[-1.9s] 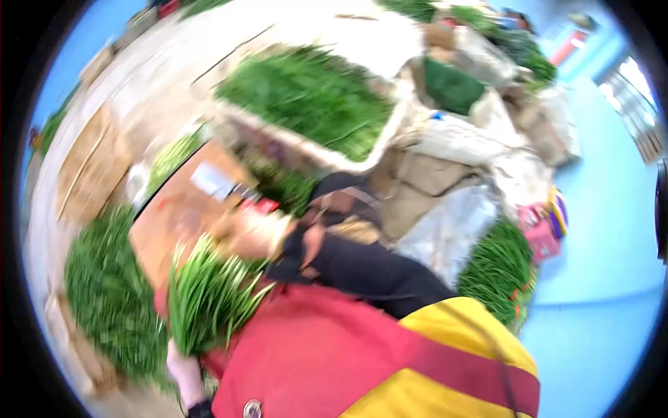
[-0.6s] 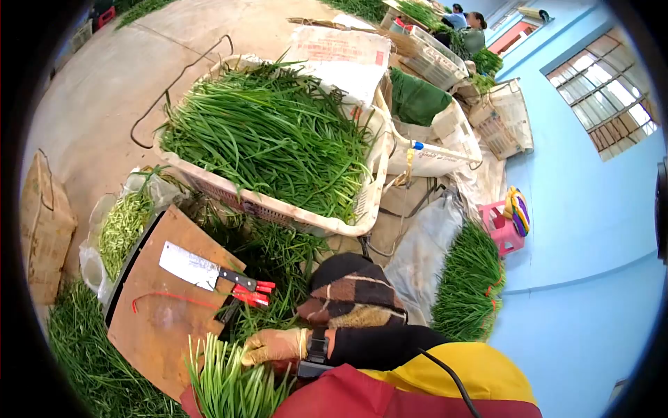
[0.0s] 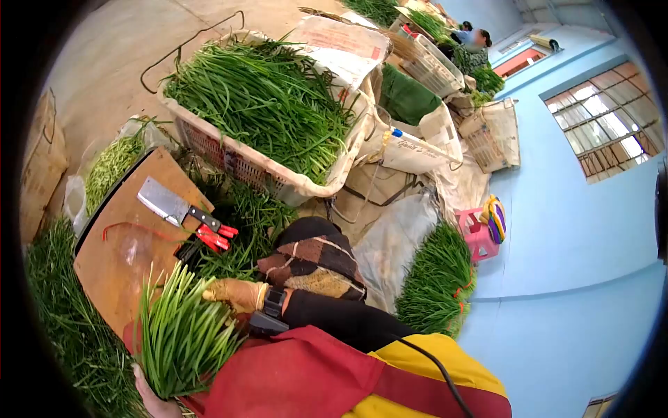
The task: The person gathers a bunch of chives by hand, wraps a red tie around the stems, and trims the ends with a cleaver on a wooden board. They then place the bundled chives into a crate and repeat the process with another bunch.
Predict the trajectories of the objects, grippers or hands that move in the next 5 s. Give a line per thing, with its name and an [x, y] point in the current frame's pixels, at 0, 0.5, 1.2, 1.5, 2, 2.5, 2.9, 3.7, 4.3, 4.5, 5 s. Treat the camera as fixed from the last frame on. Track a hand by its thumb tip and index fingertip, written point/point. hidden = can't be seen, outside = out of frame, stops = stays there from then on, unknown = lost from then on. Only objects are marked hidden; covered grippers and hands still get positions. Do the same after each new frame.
bunch of green chives: [183, 336] [187, 361] [176, 362] [178, 362] [188, 363] [187, 364] [190, 370] [191, 362] stops
left hand: [158, 376]/[139, 360] outside/[184, 406] outside/[194, 408] outside/[194, 405] [206, 417]/[194, 404] [205, 417]/[194, 404] [208, 415]/[194, 401] [207, 416]/[192, 402] [201, 414]/[192, 402] stops
right hand: [206, 289]/[201, 293] [205, 263]/[175, 263] [180, 320]/[168, 313] [197, 301]/[193, 296] [183, 315]/[178, 308] [219, 242]/[222, 239] [187, 328]/[188, 310] [252, 250]/[253, 247] [180, 321]/[178, 318] [174, 302]/[175, 304] [281, 173]/[273, 169]

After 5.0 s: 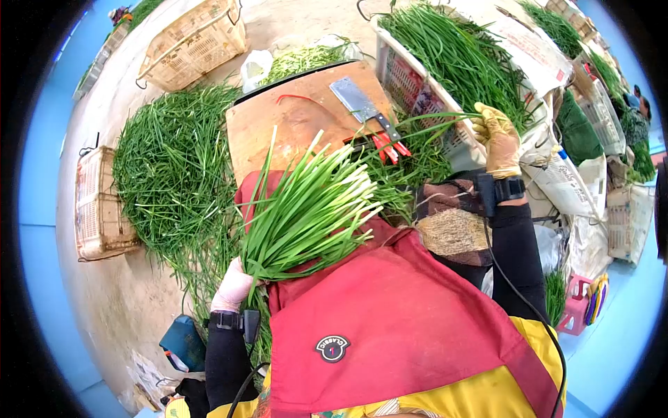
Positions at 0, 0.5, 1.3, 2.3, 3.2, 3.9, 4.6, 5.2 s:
bunch of green chives: [303, 217] [295, 219] [284, 221] [274, 213] [274, 212] stops
single chive stalk: [428, 121] [386, 72] [291, 119] stops
left hand: [268, 268]/[269, 253] [263, 276]/[264, 261] [259, 281]/[259, 269] [252, 280]/[259, 274] [257, 278]/[259, 273] [262, 275]/[262, 264] stops
right hand: [487, 106]/[480, 102] [452, 56]/[426, 52] [366, 142]/[358, 134] [400, 167]/[394, 159] [307, 193]/[305, 206] [316, 186]/[319, 164] [417, 187]/[417, 179] [327, 183]/[326, 173]

